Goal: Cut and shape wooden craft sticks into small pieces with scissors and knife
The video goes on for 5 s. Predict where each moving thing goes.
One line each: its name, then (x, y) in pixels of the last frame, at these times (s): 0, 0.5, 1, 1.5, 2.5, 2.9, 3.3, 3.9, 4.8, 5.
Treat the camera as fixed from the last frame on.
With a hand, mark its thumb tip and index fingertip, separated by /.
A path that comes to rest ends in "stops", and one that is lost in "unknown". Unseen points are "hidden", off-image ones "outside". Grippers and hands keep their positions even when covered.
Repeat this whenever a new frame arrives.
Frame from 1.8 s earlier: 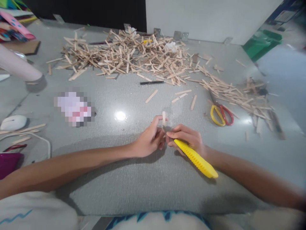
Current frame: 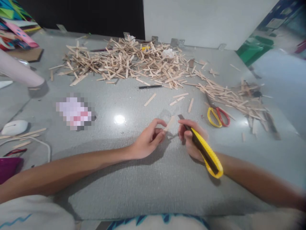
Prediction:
yellow utility knife: (204, 149) (201, 147) (205, 147) (205, 140) (204, 132) (212, 136) (199, 145) (197, 146) (194, 149) (194, 149)
notched wooden craft stick: (168, 127) (170, 133) (166, 125) (167, 126) (167, 125) (168, 126) (170, 131) (169, 132) stops
left hand: (166, 132)/(167, 129) (168, 135)/(169, 135) (167, 132)/(166, 133) (165, 132)/(167, 131) (165, 131)/(167, 131) (165, 130)/(168, 132) (165, 133)/(169, 132) (162, 134)/(166, 135) (163, 133)/(163, 136) (163, 133)/(163, 136)
right hand: (184, 132)/(176, 124) (179, 126)/(178, 125) (177, 134)/(176, 133) (175, 129)/(174, 131) (177, 125)/(176, 129) (189, 118)/(181, 118) (176, 127)/(175, 126) (174, 128)/(172, 128) (172, 132)/(170, 132) (172, 131)/(171, 131)

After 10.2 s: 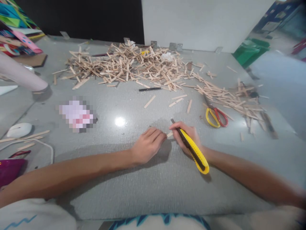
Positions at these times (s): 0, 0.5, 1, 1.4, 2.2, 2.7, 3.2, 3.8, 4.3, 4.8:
yellow utility knife: (192, 148) (192, 150) (192, 152) (192, 153) (193, 152) (193, 152) (193, 152) (201, 153) (189, 154) (190, 151)
notched wooden craft stick: (169, 135) (169, 136) (169, 136) (168, 136) (167, 134) (168, 135) (169, 136) (162, 125) stops
left hand: (165, 138)/(166, 139) (166, 141)/(165, 142) (164, 139)/(163, 142) (163, 137)/(163, 142) (164, 136)/(167, 135) (165, 137)/(166, 140) (164, 139)/(167, 141) (162, 131)/(163, 128) (161, 132)/(163, 128) (160, 132)/(165, 129)
right hand: (173, 131)/(171, 132) (173, 132)/(170, 134) (172, 134)/(169, 136) (172, 135)/(167, 136) (174, 133)/(170, 133) (174, 134)/(170, 134) (174, 134)/(170, 133) (177, 136)/(172, 129) (169, 142)/(166, 137) (169, 141)/(165, 135)

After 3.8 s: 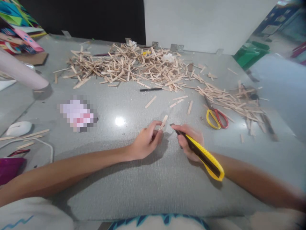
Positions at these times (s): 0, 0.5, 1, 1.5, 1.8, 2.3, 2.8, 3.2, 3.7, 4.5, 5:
yellow utility knife: (202, 154) (189, 155) (190, 153) (189, 152) (189, 152) (196, 149) (197, 147) (198, 148) (199, 148) (199, 148) (200, 143)
notched wooden craft stick: (163, 125) (163, 125) (163, 126) (163, 126) (162, 127) (162, 126) (161, 129) (157, 130) (154, 131) (161, 128) (162, 128)
left hand: (163, 132)/(164, 129) (161, 132)/(164, 129) (160, 133)/(166, 130) (159, 132)/(164, 131) (159, 131)/(164, 129) (160, 130)/(164, 128) (160, 132)/(160, 131) (162, 129)/(159, 131) (159, 131)/(156, 133) (164, 133)/(162, 122) (164, 134)/(164, 124)
right hand: (178, 137)/(172, 130) (170, 143)/(166, 137) (169, 142)/(165, 136) (170, 142)/(165, 135) (171, 141)/(165, 135) (172, 137)/(170, 133) (172, 135)/(171, 134) (173, 137)/(171, 135) (173, 136)/(172, 135) (173, 138)/(170, 132) (174, 134)/(170, 129)

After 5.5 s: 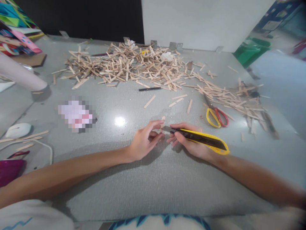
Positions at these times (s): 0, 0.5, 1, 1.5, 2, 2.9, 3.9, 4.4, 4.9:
yellow utility knife: (201, 139) (200, 146) (199, 138) (194, 132) (195, 129) (203, 139) (195, 148) stops
notched wooden craft stick: (161, 128) (162, 129) (161, 128) (160, 128) (162, 129) (162, 134) (168, 134) (167, 134) (167, 131)
left hand: (164, 134)/(163, 124) (165, 136)/(162, 127) (165, 135)/(159, 124) (165, 134)/(159, 123) (165, 135)/(160, 123) (165, 136)/(166, 129) (162, 136)/(164, 138) (159, 135)/(162, 138) (161, 133)/(158, 138)
right hand: (174, 133)/(170, 127) (171, 137)/(169, 131) (174, 132)/(168, 128) (175, 128)/(168, 126) (176, 126)/(168, 125) (185, 125)/(179, 117) (174, 132)/(172, 127) (174, 132)/(172, 126) (174, 129)/(174, 122)

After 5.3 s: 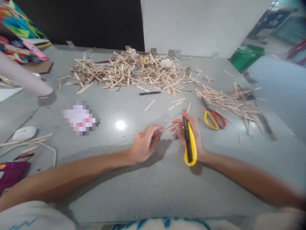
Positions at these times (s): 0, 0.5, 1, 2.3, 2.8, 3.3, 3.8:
yellow utility knife: (189, 141) (161, 136) stops
notched wooden craft stick: (166, 128) (162, 130) (163, 136) (160, 131) (182, 117) (178, 118) (182, 130)
slotted wooden craft stick: (143, 89) (143, 89) (143, 89) (157, 88) (167, 102) (162, 105) (154, 97)
left hand: (159, 134)/(162, 130) (158, 132)/(160, 127) (141, 98)/(147, 98) (158, 105)/(155, 100) (163, 119)/(170, 108) (156, 119)/(163, 106) (152, 109)/(156, 101)
right hand: (176, 128)/(180, 114) (174, 134)/(164, 128) (171, 136)/(164, 134) (172, 135)/(169, 134) (197, 125)/(193, 124) (190, 122)/(187, 124) (182, 106)/(180, 110)

